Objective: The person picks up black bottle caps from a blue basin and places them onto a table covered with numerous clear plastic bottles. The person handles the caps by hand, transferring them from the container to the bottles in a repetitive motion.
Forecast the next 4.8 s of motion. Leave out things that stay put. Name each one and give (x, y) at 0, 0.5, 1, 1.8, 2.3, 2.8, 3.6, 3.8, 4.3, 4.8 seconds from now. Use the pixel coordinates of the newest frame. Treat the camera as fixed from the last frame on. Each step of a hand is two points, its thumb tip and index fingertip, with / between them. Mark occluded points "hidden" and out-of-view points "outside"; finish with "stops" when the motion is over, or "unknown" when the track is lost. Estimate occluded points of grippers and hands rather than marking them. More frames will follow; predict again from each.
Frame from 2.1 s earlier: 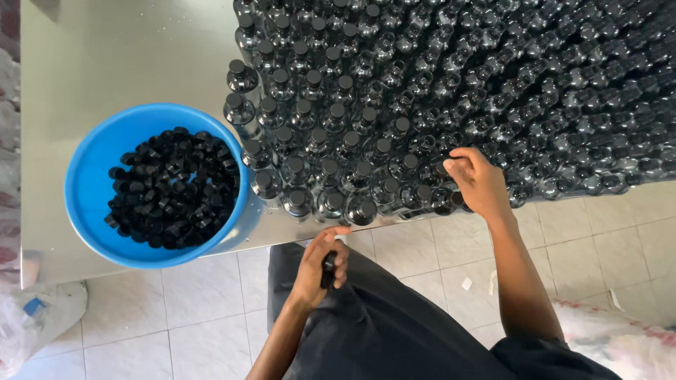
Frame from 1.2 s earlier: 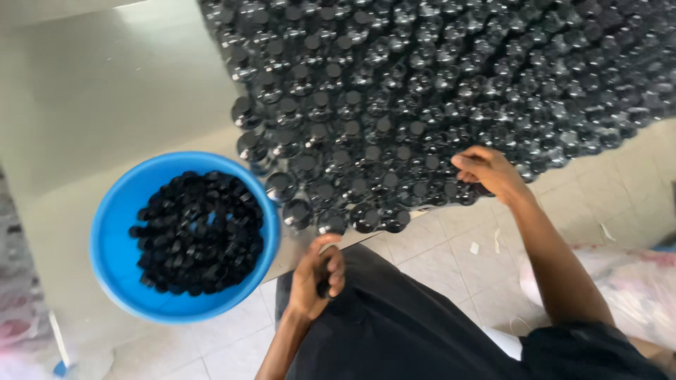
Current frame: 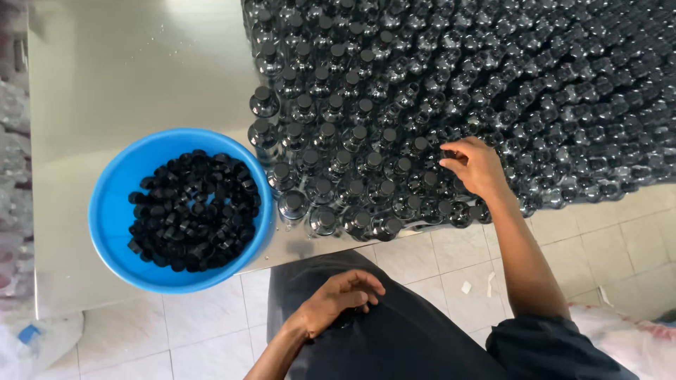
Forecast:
small handful of black caps: (362, 282) (386, 280) (396, 270) (385, 256) hidden hidden hidden hidden hidden hidden
black bottle cap: hidden hidden hidden hidden (416, 165) (450, 132) (446, 134) (446, 134) hidden hidden
black bottle cap: hidden hidden hidden hidden hidden (256, 250) (254, 225) (256, 220) (341, 206) (431, 114)
left hand: (368, 295)/(379, 287) (394, 271)/(403, 259) (403, 258)/(411, 249) (384, 249)/(381, 234) (356, 244)/(349, 202) (251, 240)/(241, 214) (252, 217)/(244, 196) (254, 213)/(244, 191) (336, 198)/(342, 166) (243, 209)/(245, 180)
right hand: (444, 162)/(442, 148) (443, 149)/(443, 155) (439, 153)/(440, 167) (439, 154)/(438, 144) (408, 179)/(407, 156) (445, 138)/(444, 123) (441, 135)/(443, 137) (443, 134)/(444, 138) (355, 211)/(349, 180) (423, 119)/(424, 106)

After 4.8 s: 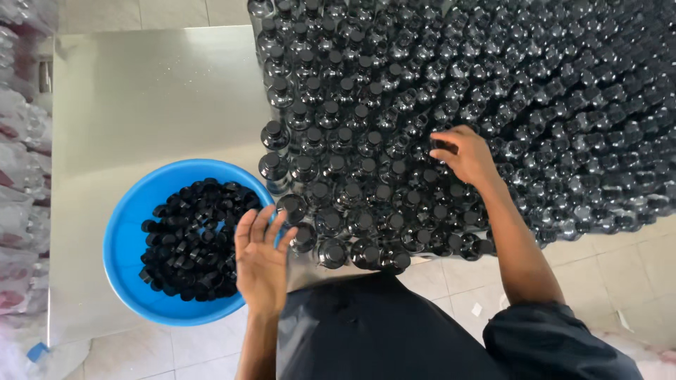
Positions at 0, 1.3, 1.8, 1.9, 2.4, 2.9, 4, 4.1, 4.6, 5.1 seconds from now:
large handful of black caps: hidden hidden hidden hidden (213, 199) (232, 235) (211, 249) (212, 250) (208, 250) (301, 219)
left hand: (250, 246)/(253, 215) (198, 230)/(180, 216) (250, 213)/(231, 187) (251, 212)/(228, 181) (222, 195)/(214, 189) (218, 219)/(223, 208) (195, 241)/(191, 233) (197, 243)/(193, 237) (189, 243)/(186, 234) (297, 194)/(298, 183)
right hand: (431, 150)/(432, 136) (430, 148)/(432, 143) (444, 159)/(449, 151) (449, 171)/(453, 162) (351, 234)/(349, 226) (225, 229)/(222, 204) (393, 148)/(394, 134) (397, 134)/(394, 128) (396, 136)/(401, 148) (336, 179)/(325, 156)

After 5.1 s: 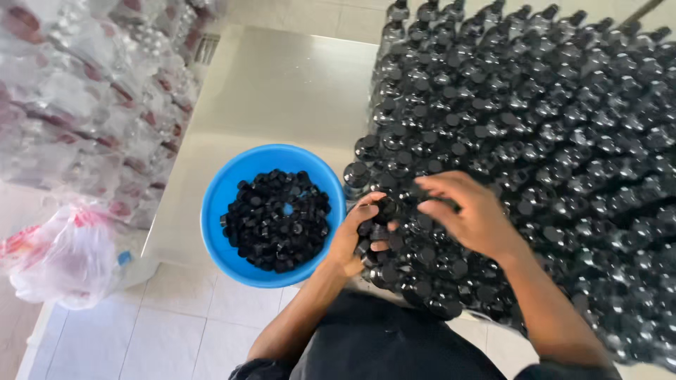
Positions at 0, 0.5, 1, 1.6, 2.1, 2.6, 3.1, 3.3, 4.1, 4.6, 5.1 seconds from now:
large handful of black caps: (374, 232) (355, 241) (313, 236) (306, 229) (305, 232) (303, 235) (297, 235) (301, 226) (392, 250) (382, 243) (333, 231)
black bottle cap: (420, 194) (493, 162) (488, 159) (489, 157) (489, 154) (492, 159) (489, 159) (489, 158) hidden hidden hidden
left hand: (378, 208)/(382, 198) (353, 218)/(361, 206) (306, 217)/(310, 204) (294, 210)/(296, 201) (293, 213)/(294, 202) (290, 216)/(291, 206) (287, 215)/(288, 205) (290, 207)/(291, 198) (406, 227)/(413, 212) (384, 214)/(395, 202) (328, 206)/(338, 191)
right hand: (422, 207)/(418, 183) (497, 154)/(491, 152) (493, 144)/(489, 148) (486, 166)/(484, 149) (489, 162)/(489, 149) (493, 168)/(496, 159) (486, 156)/(485, 161) (484, 154)/(488, 164) (413, 246)/(409, 225) (528, 171)/(533, 152) (524, 165)/(530, 151)

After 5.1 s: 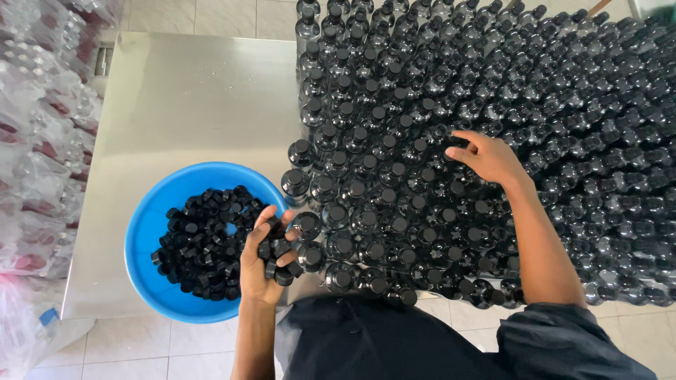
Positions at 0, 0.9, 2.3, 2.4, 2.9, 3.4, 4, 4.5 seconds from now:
large handful of black caps: (278, 251) (327, 233) (309, 227) (299, 244) (284, 309) (308, 300) (297, 294) (270, 292)
black bottle cap: (457, 142) (422, 142) hidden hidden hidden hidden hidden hidden
black bottle cap: hidden hidden (379, 240) (410, 242) hidden hidden (347, 302) (524, 195)
left hand: (267, 227)/(275, 208) (318, 209)/(326, 194) (293, 211)/(298, 204) (282, 228)/(289, 220) (279, 293)/(287, 289) (302, 282)/(313, 278) (292, 269)/(300, 270) (260, 276)/(265, 276)
right hand: (450, 151)/(453, 136) (425, 152)/(427, 138) (386, 230)/(373, 223) (421, 230)/(399, 236) (382, 310)/(373, 294) (364, 304)/(362, 294) (339, 315)/(334, 291) (514, 197)/(515, 184)

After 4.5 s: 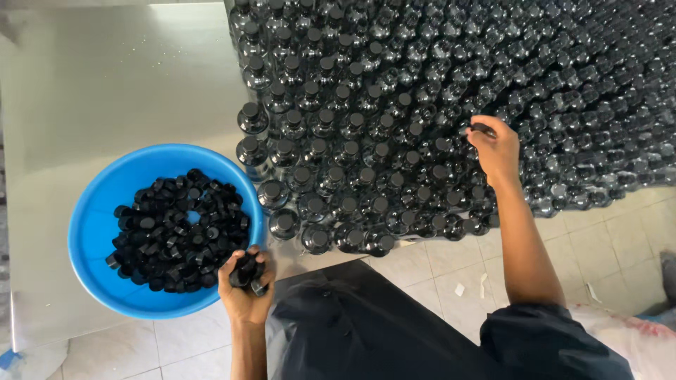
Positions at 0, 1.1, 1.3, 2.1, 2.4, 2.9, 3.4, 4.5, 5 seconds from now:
large handful of black caps: (249, 272) (254, 276) (234, 267) (348, 196) (336, 203) (297, 207) (293, 199) (336, 194) (306, 202)
black bottle cap: (480, 129) (421, 105) (421, 109) hidden hidden hidden hidden hidden hidden
black bottle cap: hidden hidden hidden hidden (407, 102) (434, 82) (428, 87) hidden hidden
black bottle cap: hidden hidden hidden hidden hidden hidden hidden (397, 88) (391, 72)
left hand: (234, 259)/(240, 258) (234, 268)/(238, 267) (211, 259)/(217, 256) (342, 170)/(351, 165) (330, 179)/(339, 173) (283, 189)/(289, 184) (278, 183)/(283, 179) (309, 165)/(328, 171) (277, 178)/(296, 180)
right hand: (471, 133)/(470, 120) (418, 103)/(417, 106) (417, 107)/(419, 114) (360, 187)/(352, 177) (409, 102)/(405, 90) (437, 78)/(427, 80) (428, 84)/(421, 88) (393, 95)/(392, 78) (388, 86)/(384, 70)

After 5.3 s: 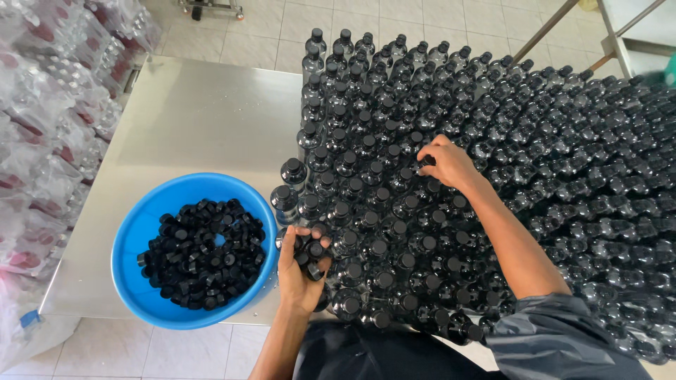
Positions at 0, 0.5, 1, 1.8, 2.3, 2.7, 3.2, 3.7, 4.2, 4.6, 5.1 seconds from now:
large handful of black caps: (309, 255) (305, 254) (342, 232) (339, 255) (318, 247) (319, 243) (343, 237) (350, 249) (336, 244) (334, 240) (331, 238)
black bottle cap: (427, 160) (427, 159) (412, 136) hidden hidden hidden hidden hidden hidden hidden hidden
black bottle cap: hidden hidden hidden (450, 127) (437, 130) (436, 133) hidden hidden hidden hidden hidden
left hand: (290, 227)/(307, 233) (285, 226)/(299, 233) (324, 202)/(339, 209) (330, 223)/(343, 230) (308, 220)/(321, 227) (309, 215)/(321, 221) (327, 208)/(340, 215) (339, 218)/(353, 227) (323, 217)/(338, 224) (321, 214)/(337, 219) (318, 212)/(332, 217)
right hand: (419, 173)/(421, 161) (425, 158)/(420, 159) (413, 153)/(423, 138) (445, 124)/(444, 120) (435, 125)/(434, 130) (433, 129)/(436, 137) (352, 265)/(341, 239) (448, 164)/(448, 149) (453, 152)/(446, 145) (448, 155)/(446, 154) (443, 153)/(443, 154)

